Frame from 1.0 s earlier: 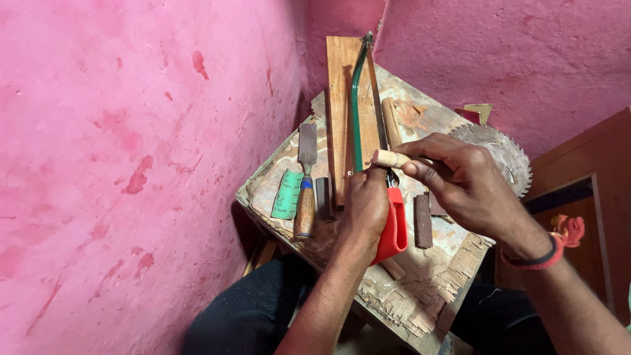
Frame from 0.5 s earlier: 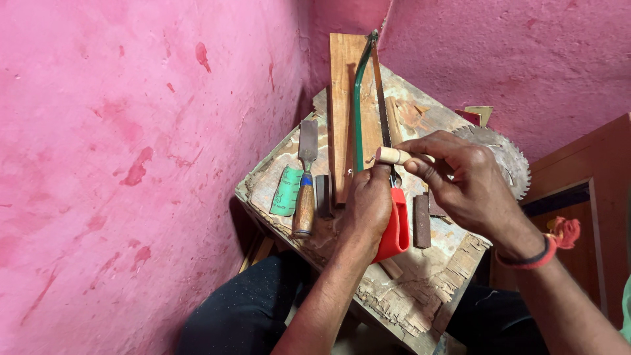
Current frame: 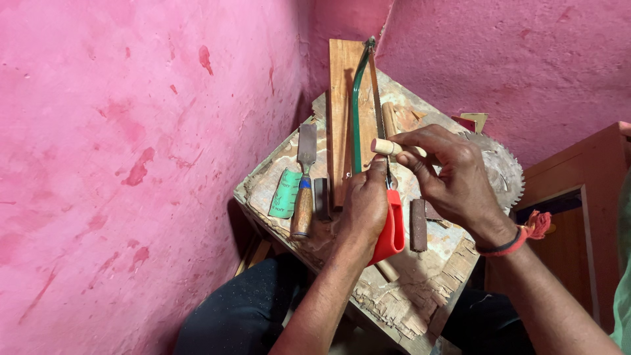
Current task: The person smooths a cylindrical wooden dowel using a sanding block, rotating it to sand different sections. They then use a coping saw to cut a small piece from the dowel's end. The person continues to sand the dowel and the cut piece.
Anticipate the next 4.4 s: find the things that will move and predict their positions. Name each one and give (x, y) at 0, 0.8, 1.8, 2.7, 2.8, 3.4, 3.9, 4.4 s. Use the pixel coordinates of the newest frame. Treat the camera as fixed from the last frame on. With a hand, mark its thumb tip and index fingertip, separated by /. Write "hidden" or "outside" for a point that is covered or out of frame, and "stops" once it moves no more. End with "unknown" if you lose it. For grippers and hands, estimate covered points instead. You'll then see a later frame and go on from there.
short pale wooden dowel: (396, 149) (388, 123) (395, 108) (394, 164) (396, 161) (388, 147) (386, 129) (380, 120)
left hand: (377, 157)/(395, 184) (379, 159)/(391, 172) (376, 158)/(395, 184) (373, 157)/(397, 171) (373, 157)/(396, 170) (376, 156)/(396, 173) (379, 161)/(393, 168) (375, 157)/(395, 173)
right hand: (398, 156)/(395, 142) (394, 136)/(392, 123) (398, 123)/(397, 108) (400, 173)/(392, 155) (403, 170)/(396, 153) (395, 156)/(391, 142) (391, 142)/(393, 131) (385, 133)/(387, 124)

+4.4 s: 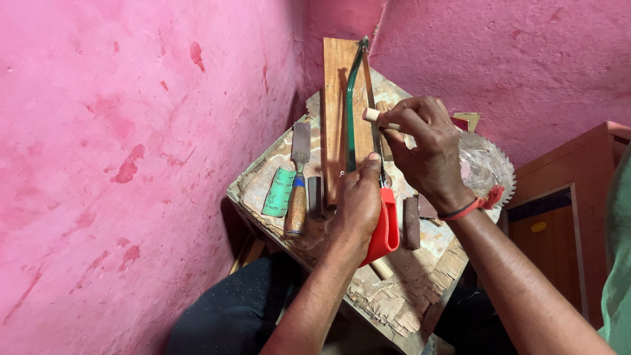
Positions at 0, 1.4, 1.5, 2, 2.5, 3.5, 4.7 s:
short pale wooden dowel: (378, 117) (406, 171) (404, 169) (401, 162) (395, 167) (388, 154) (385, 123)
right hand: (382, 131)/(384, 122) (418, 172)/(396, 160) (419, 173)/(396, 162) (409, 170)/(396, 151) (402, 177)/(392, 156) (403, 166)/(394, 147) (389, 139)/(390, 127)

